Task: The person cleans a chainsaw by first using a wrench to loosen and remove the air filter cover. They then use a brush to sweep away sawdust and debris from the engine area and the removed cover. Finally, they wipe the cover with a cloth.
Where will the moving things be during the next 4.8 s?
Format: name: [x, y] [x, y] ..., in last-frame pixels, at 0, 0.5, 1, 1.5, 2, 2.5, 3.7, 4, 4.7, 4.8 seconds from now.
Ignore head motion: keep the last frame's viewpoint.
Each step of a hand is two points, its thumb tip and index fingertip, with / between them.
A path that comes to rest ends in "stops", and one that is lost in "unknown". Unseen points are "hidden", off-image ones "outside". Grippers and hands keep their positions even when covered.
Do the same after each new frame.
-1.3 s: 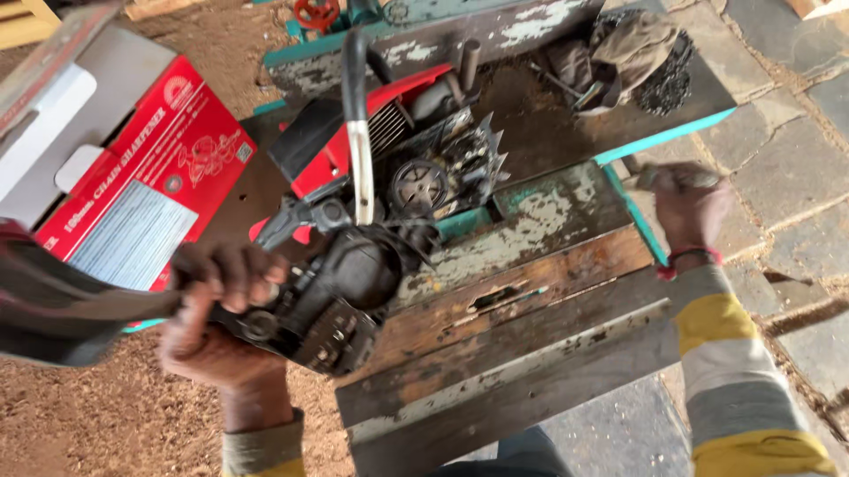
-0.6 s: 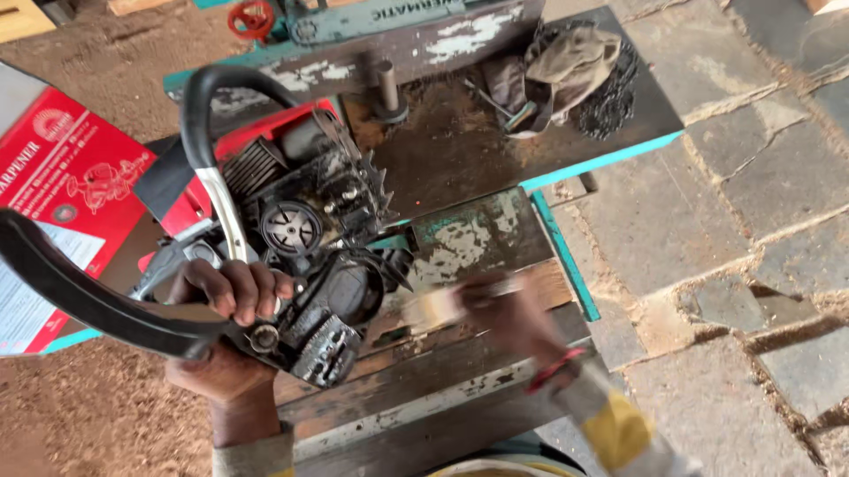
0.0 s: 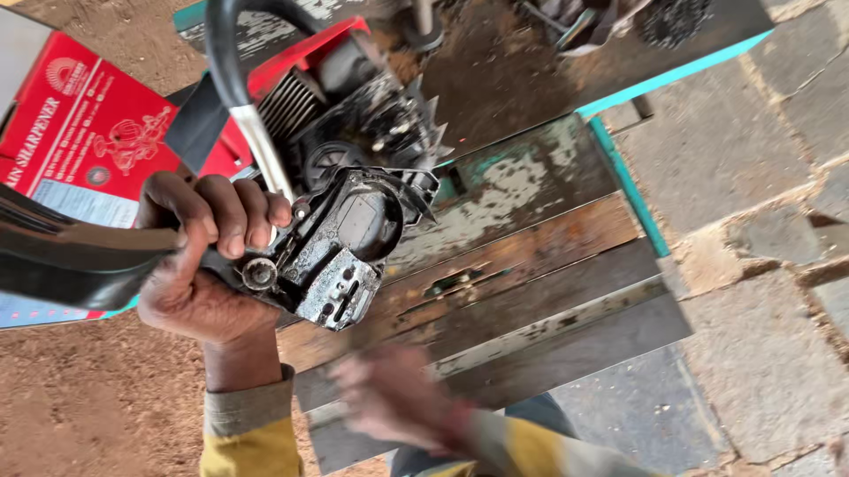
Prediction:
black chainsaw cover with hand guard: [259, 258] [198, 309] [287, 253] [491, 133] [560, 75] [535, 90] [527, 83] [518, 78] [506, 98] [512, 82]
paintbrush with tan bristles: [608, 253] [734, 273] [489, 349] [618, 194] [645, 167] [711, 135] outside [692, 195] outside [705, 127]
left hand: [183, 222]/[204, 238] [164, 285]/[186, 275] [281, 258]/[278, 247] [471, 158]/[486, 153] [531, 76]/[555, 73] [499, 85]/[526, 87] [469, 89]/[499, 141] [472, 136]/[465, 129] [451, 135]/[498, 157] [450, 130]/[481, 168]
right hand: [354, 400]/[348, 382] [725, 269]/[720, 250] [488, 353]/[483, 349] [597, 199]/[592, 189] [653, 165]/[654, 156] [691, 132]/[701, 108] [847, 63]/outside [657, 185]/[650, 152] [844, 11]/outside [712, 120]/[695, 96]

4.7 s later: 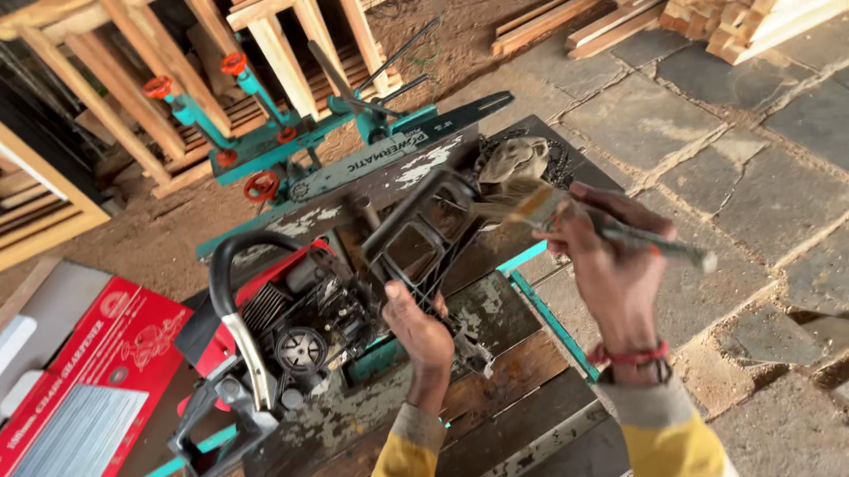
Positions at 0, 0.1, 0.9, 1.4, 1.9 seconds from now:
black chainsaw cover with hand guard: [427, 258] [435, 245] [431, 243] [464, 249] [480, 265]
paintbrush with tan bristles: [584, 220] [510, 271] [498, 349] [538, 328] [514, 357]
left hand: [393, 288]/[434, 294] [398, 282]/[430, 301] [390, 281]/[424, 248] [458, 304]/[449, 284] [485, 288]/[470, 283]
right hand: [552, 208]/[549, 195] [508, 268]/[503, 254] [470, 360]/[453, 325] [499, 331]/[492, 302] [498, 364]/[489, 335]

